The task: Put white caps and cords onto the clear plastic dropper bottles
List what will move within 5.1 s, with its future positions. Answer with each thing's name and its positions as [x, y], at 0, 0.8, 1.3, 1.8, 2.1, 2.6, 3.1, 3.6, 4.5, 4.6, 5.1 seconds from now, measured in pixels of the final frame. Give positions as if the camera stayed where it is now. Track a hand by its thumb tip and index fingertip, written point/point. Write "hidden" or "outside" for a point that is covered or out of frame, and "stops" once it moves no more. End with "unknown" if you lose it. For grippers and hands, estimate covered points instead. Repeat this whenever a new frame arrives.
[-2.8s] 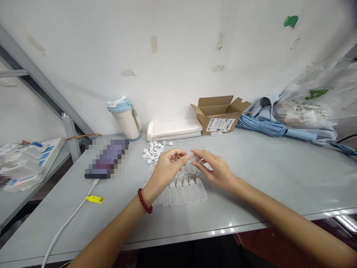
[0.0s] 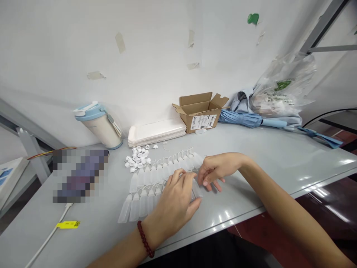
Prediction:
clear plastic dropper bottle: [201, 131] [201, 131] [201, 131] [201, 131] [201, 131] [195, 138] [194, 141] [180, 168] [179, 167] [179, 167] [179, 170]
dropper tip with thin cord: [165, 144] [165, 144] [165, 144] [165, 144] [168, 142] [155, 147] [162, 151] [166, 154] [172, 162] [172, 163] [172, 167]
left hand: [197, 198]/[199, 181] outside unknown

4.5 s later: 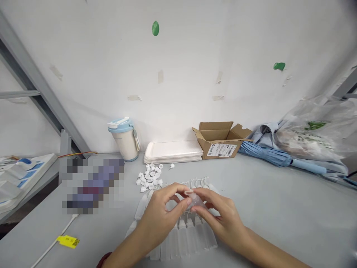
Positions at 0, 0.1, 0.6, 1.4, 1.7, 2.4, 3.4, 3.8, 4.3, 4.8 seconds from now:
clear plastic dropper bottle: [196, 201] [196, 202] [196, 206] [198, 190] [193, 193] [194, 217] [194, 209] [192, 213] [198, 219] [197, 216]
dropper tip with thin cord: [189, 193] [189, 194] [189, 199] [194, 179] [189, 181] [182, 195] [182, 206] [179, 214] [184, 220] [186, 213]
small white cap: hidden hidden hidden [142, 187] [152, 176] [182, 200] [184, 209] [183, 211] [185, 216] [186, 212]
left hand: [188, 199]/[194, 196] [188, 200]/[194, 196] [192, 203]/[197, 200] [138, 190]/[140, 189] [153, 176]/[150, 177] [184, 201]/[185, 198] [186, 204]/[181, 222] [189, 210]/[186, 218] [185, 221]/[190, 217] [190, 212]/[188, 218]
right hand: [195, 208]/[191, 194] [195, 207]/[192, 194] [195, 210]/[190, 198] [198, 190]/[196, 186] [194, 194]/[192, 190] [194, 208]/[188, 208] [193, 208]/[190, 209] [192, 205]/[191, 206] stops

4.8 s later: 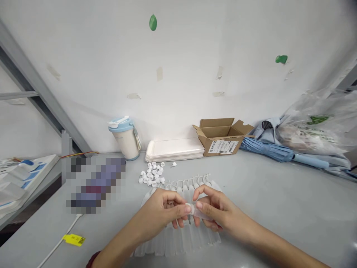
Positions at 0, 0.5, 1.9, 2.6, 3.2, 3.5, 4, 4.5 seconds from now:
clear plastic dropper bottle: [201, 213] [201, 211] [198, 200] [199, 201] [199, 204] [200, 200] [198, 204] [206, 176]
dropper tip with thin cord: [189, 210] [189, 209] [184, 202] [181, 205] [186, 203] [186, 200] [187, 202] [196, 173]
small white cap: [189, 209] [190, 208] [185, 198] [185, 200] [187, 203] [187, 200] [187, 203] [198, 173]
left hand: [194, 209]/[191, 215] [192, 203]/[194, 208] [187, 192]/[183, 213] [187, 192]/[185, 214] [192, 204]/[191, 209] [190, 195]/[190, 219] [189, 202]/[187, 222] [176, 188]/[181, 191]
right hand: [196, 200]/[196, 203] [198, 199]/[196, 201] [196, 204]/[189, 196] [197, 206]/[189, 204] [200, 202]/[197, 211] [201, 204]/[193, 204] [198, 203]/[200, 217] [209, 173]/[212, 186]

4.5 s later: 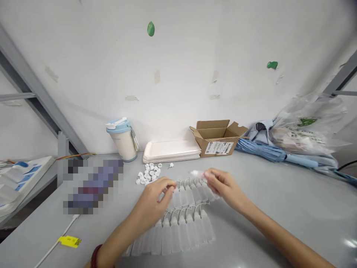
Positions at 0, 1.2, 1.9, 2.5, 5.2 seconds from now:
clear plastic dropper bottle: [202, 176] [218, 161] stops
clear plastic dropper bottle: [213, 191] [213, 191] [215, 187] [198, 190] [202, 188]
small white cap: [195, 173] [212, 159] stops
small white cap: [171, 165] [159, 168] [177, 187] [178, 189] hidden
left hand: [173, 188]/[178, 191] [159, 172]/[158, 167] [175, 190]/[180, 185] [180, 190]/[182, 189] unknown
right hand: [205, 174]/[208, 186] [215, 181]/[219, 188] [213, 185]/[223, 190] [198, 194]/[197, 192] [200, 188]/[193, 177]

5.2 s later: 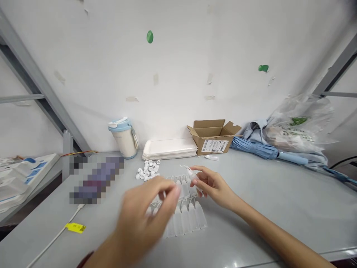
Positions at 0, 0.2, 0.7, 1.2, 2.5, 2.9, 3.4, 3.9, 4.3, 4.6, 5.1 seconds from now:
clear plastic dropper bottle: [195, 179] [190, 184] [189, 199] [191, 196] [193, 195] [195, 195] [196, 196] [195, 197] [195, 196] [190, 187] [190, 190]
small white cap: hidden [183, 177] [181, 195] [182, 194] [182, 194] [182, 195] [183, 197] [183, 197] [183, 196] [177, 190] [178, 193]
right hand: [193, 179]/[188, 171] [190, 184]/[184, 177] [188, 200]/[180, 193] [189, 194]/[185, 192] [188, 198]/[189, 194] [188, 195]/[190, 193] [188, 196]/[190, 196] [188, 197]/[190, 196] [188, 198]/[189, 195] [192, 194]/[187, 183] [194, 193]/[188, 192]

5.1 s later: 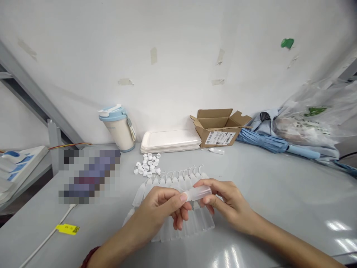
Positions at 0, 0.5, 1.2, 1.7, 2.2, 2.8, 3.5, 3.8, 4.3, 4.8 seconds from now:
clear plastic dropper bottle: [199, 194] [197, 201] [198, 202] [195, 200] [223, 154] [218, 151] [223, 155] stops
clear plastic dropper bottle: [205, 176] [205, 176] [205, 176] [205, 176] [205, 176] [205, 176] [205, 176] [205, 176] [209, 181] [212, 175]
small white cap: [184, 197] [186, 205] [187, 205] [187, 202] [217, 153] [209, 149] [215, 153] stops
small white cap: hidden hidden hidden hidden hidden [158, 171] [161, 163] [163, 164] [161, 165] [155, 170]
left hand: [188, 195]/[191, 215] [190, 205]/[186, 227] [191, 197]/[190, 228] [190, 203]/[178, 226] [154, 163]/[155, 170] [155, 170]/[161, 173] [156, 168]/[162, 167] [160, 170]/[168, 168] [161, 169]/[165, 173] [158, 169]/[160, 170]
right hand: [202, 195]/[194, 193] [202, 193]/[205, 211] [201, 199]/[208, 214] [197, 193]/[213, 212] [218, 152]/[217, 158] [220, 153]/[216, 148] [221, 155]/[219, 152] [209, 166]/[208, 168] [210, 178]/[212, 183] [210, 174]/[215, 178]

